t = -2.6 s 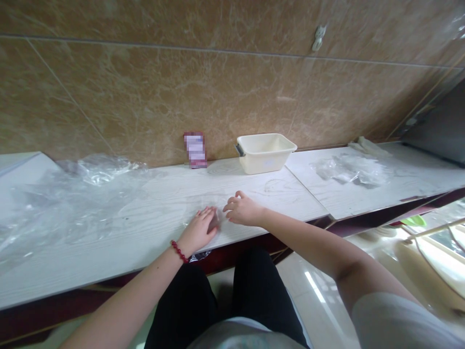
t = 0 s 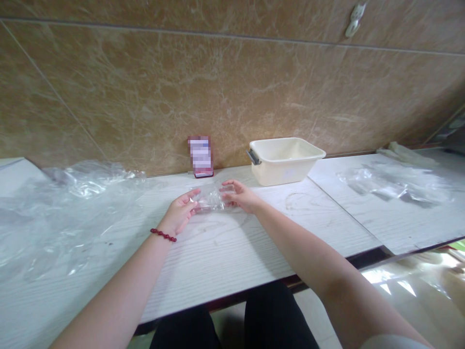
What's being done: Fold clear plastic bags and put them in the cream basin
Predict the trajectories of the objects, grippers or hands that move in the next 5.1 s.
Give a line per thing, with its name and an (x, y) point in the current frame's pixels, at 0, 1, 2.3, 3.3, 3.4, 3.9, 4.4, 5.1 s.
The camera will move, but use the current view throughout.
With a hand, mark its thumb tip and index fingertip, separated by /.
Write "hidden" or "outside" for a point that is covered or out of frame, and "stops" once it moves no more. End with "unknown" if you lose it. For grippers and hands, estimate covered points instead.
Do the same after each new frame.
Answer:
clear plastic bag: (211, 198) (213, 205) (212, 189) (209, 203) (209, 203) (208, 203) (209, 206) (211, 207)
left hand: (200, 203)/(201, 190) (210, 209)/(208, 195) (205, 198)/(190, 181) (211, 206)/(213, 198) (211, 206)/(213, 197) (212, 207)/(214, 199) (215, 211)/(217, 205) (218, 211)/(220, 201)
right hand: (224, 194)/(224, 186) (219, 195)/(217, 185) (217, 192)/(220, 194) (220, 191)/(223, 194) (220, 191)/(222, 192) (221, 191)/(224, 190) (220, 191)/(221, 194) (221, 187)/(220, 195)

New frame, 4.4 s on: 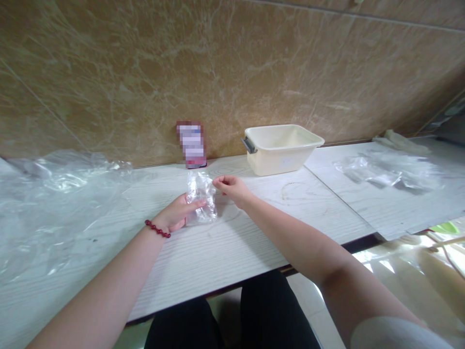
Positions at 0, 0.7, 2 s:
clear plastic bag: (201, 198) (203, 199) (269, 112)
right hand: (213, 182)/(214, 185) (213, 178)/(213, 186) (275, 107)/(276, 108)

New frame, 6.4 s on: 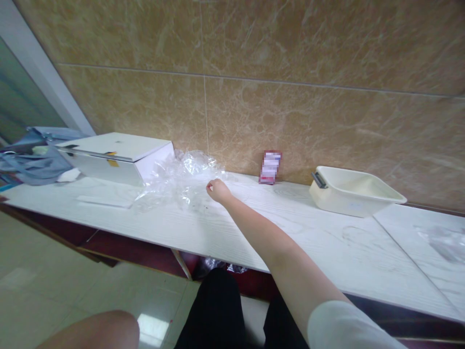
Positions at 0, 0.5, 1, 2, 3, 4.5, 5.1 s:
clear plastic bag: (193, 190) (197, 184) (213, 188) (242, 249) (297, 237) (276, 230) (276, 232)
right hand: (209, 184)/(208, 184) (211, 183)/(212, 184) (227, 174)/(228, 175) (248, 271)/(253, 238) (310, 195)/(306, 201) (292, 239)/(283, 233) (299, 253)/(290, 240)

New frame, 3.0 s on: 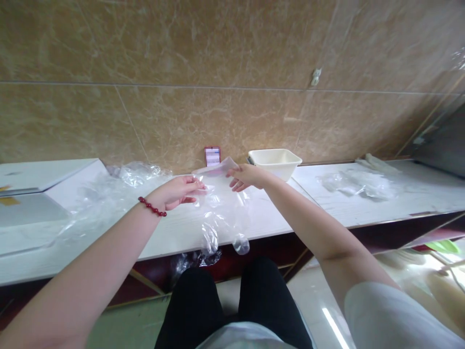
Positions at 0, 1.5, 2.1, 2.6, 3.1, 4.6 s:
clear plastic bag: (222, 207) (220, 210) (219, 212) (217, 213) (214, 211) (211, 211)
left hand: (206, 186)/(204, 187) (209, 216)/(213, 213) (205, 223)/(210, 216) (215, 202)/(216, 194) (210, 197)/(209, 189) (202, 193)/(199, 194)
right hand: (227, 173)/(227, 179) (232, 213)/(227, 211) (235, 221)/(231, 215) (221, 199)/(221, 191) (217, 200)/(222, 188) (207, 205)/(200, 192)

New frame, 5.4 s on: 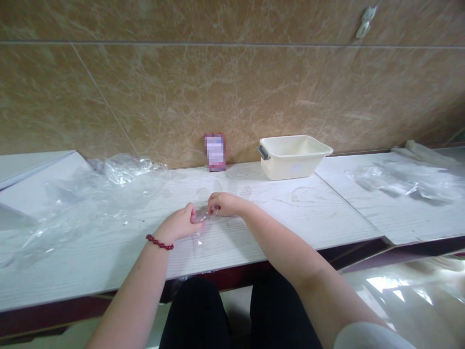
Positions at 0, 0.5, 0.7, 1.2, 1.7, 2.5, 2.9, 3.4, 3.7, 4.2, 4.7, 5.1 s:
clear plastic bag: (214, 219) (215, 219) (216, 219) (217, 219) (217, 219) (218, 220) (219, 219) (222, 214) stops
left hand: (202, 222)/(195, 217) (199, 232)/(200, 225) (199, 216)/(200, 214) (202, 225)/(204, 213) (201, 227)/(204, 213) (197, 233)/(201, 207) (204, 203)/(203, 194) (234, 194)/(232, 194) (229, 186)/(230, 186) (227, 180)/(231, 183) (228, 194)/(228, 191) (226, 198)/(228, 191)
right hand: (216, 212)/(209, 216) (218, 211)/(212, 216) (219, 211)/(212, 216) (221, 211)/(213, 215) (217, 215)/(212, 212) (226, 212)/(220, 205) (248, 186)/(251, 183) (248, 184)/(250, 184) (242, 186)/(243, 181) (232, 191)/(232, 184) (238, 187)/(234, 185) (241, 199)/(237, 194)

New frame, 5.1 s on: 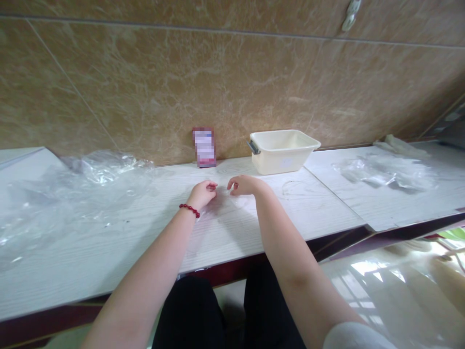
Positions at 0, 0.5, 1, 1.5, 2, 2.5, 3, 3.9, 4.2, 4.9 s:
right hand: (232, 195)/(228, 190) (232, 200)/(226, 192) (226, 187)/(228, 183) (225, 184)/(222, 181) (230, 193)/(227, 189) (232, 199)/(226, 192) (234, 200)/(226, 191) stops

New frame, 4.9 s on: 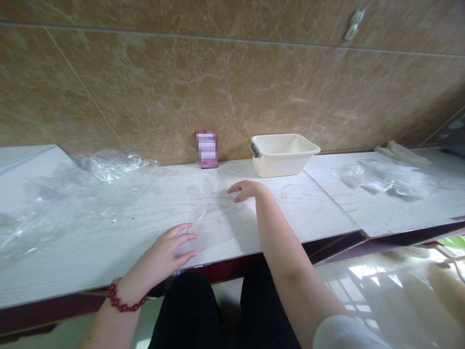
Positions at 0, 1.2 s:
left hand: (194, 250)/(198, 238) (182, 242)/(187, 237)
right hand: (236, 202)/(228, 193) (237, 228)/(223, 208)

